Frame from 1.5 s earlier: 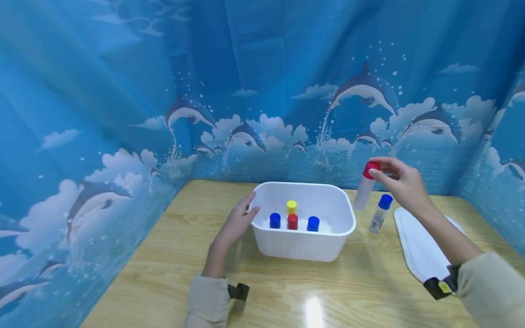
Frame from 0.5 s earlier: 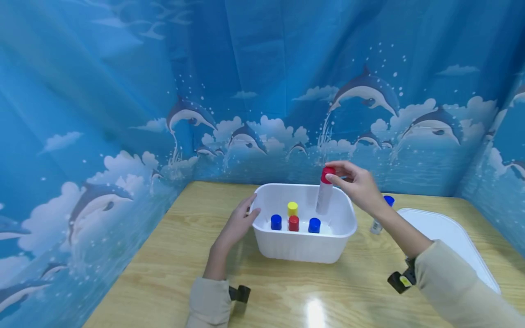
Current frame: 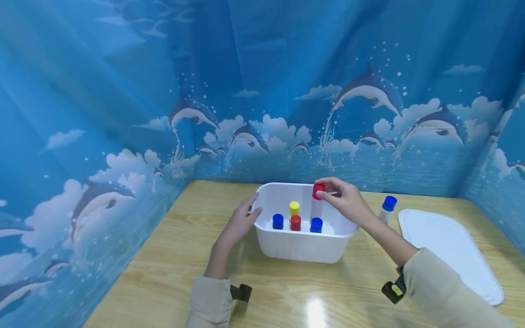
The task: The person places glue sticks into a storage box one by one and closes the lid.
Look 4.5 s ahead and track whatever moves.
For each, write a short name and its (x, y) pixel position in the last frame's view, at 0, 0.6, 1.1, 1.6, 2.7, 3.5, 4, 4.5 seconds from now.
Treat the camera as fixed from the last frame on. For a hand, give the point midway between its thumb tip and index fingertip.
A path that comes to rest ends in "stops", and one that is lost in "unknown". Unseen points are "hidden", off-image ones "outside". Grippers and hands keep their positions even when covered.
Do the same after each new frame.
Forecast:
red-capped clear glue stick: (317, 203) (311, 215) stops
right hand: (316, 189) (311, 202) (311, 206) (311, 210) (312, 207) (382, 185) (392, 196) (390, 199)

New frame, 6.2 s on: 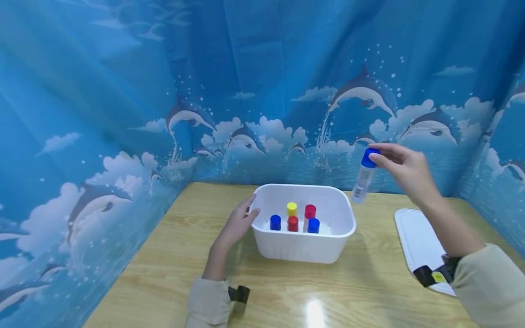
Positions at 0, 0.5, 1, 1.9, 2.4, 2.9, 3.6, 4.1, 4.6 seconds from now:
blue-capped clear glue stick: (364, 176) (345, 183) (335, 201) (328, 215) stops
right hand: (370, 151) (348, 159) (335, 180) (328, 200) (328, 205) stops

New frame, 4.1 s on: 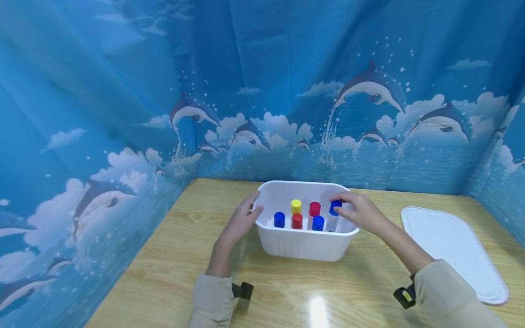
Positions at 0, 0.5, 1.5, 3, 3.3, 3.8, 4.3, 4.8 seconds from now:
right hand: (332, 206) (333, 205) (454, 234) (498, 276) (500, 277) (503, 276) (496, 264) (488, 265)

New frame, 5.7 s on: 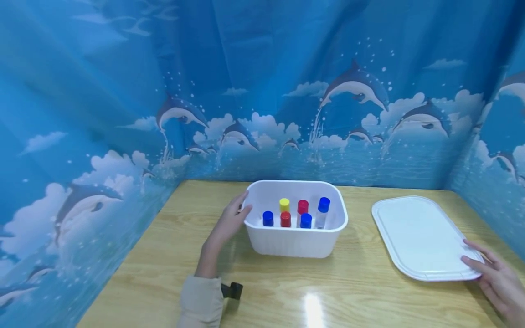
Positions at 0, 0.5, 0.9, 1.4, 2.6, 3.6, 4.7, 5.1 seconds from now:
white plastic box lid: (424, 238) (422, 225) (422, 208) (403, 198) (351, 195) (329, 187) (306, 181) (304, 175)
left hand: (248, 197) (248, 197) (248, 197) (248, 196) (295, 168) (280, 177) (258, 175) (254, 170)
right hand: (465, 250) (468, 233) (474, 213) (450, 195) (392, 178) (381, 177) (354, 174) (355, 169)

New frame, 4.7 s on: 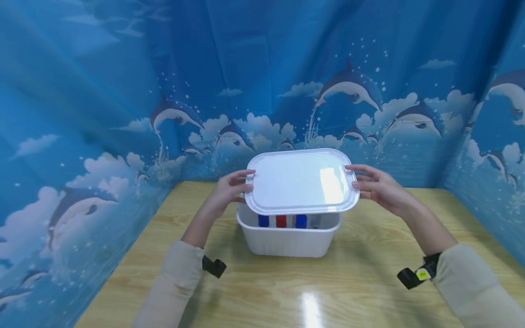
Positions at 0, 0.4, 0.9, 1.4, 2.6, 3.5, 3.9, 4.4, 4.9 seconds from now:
white plastic box lid: (301, 181) (299, 176) (298, 172) (298, 171) (297, 165) (295, 179) (294, 186) (292, 194) (290, 199)
left hand: (254, 176) (249, 171) (244, 166) (245, 168) (237, 165) (241, 176) (245, 184) (247, 193) (245, 198)
right hand: (348, 175) (349, 169) (349, 169) (353, 168) (350, 165) (342, 171) (337, 178) (331, 187) (327, 195)

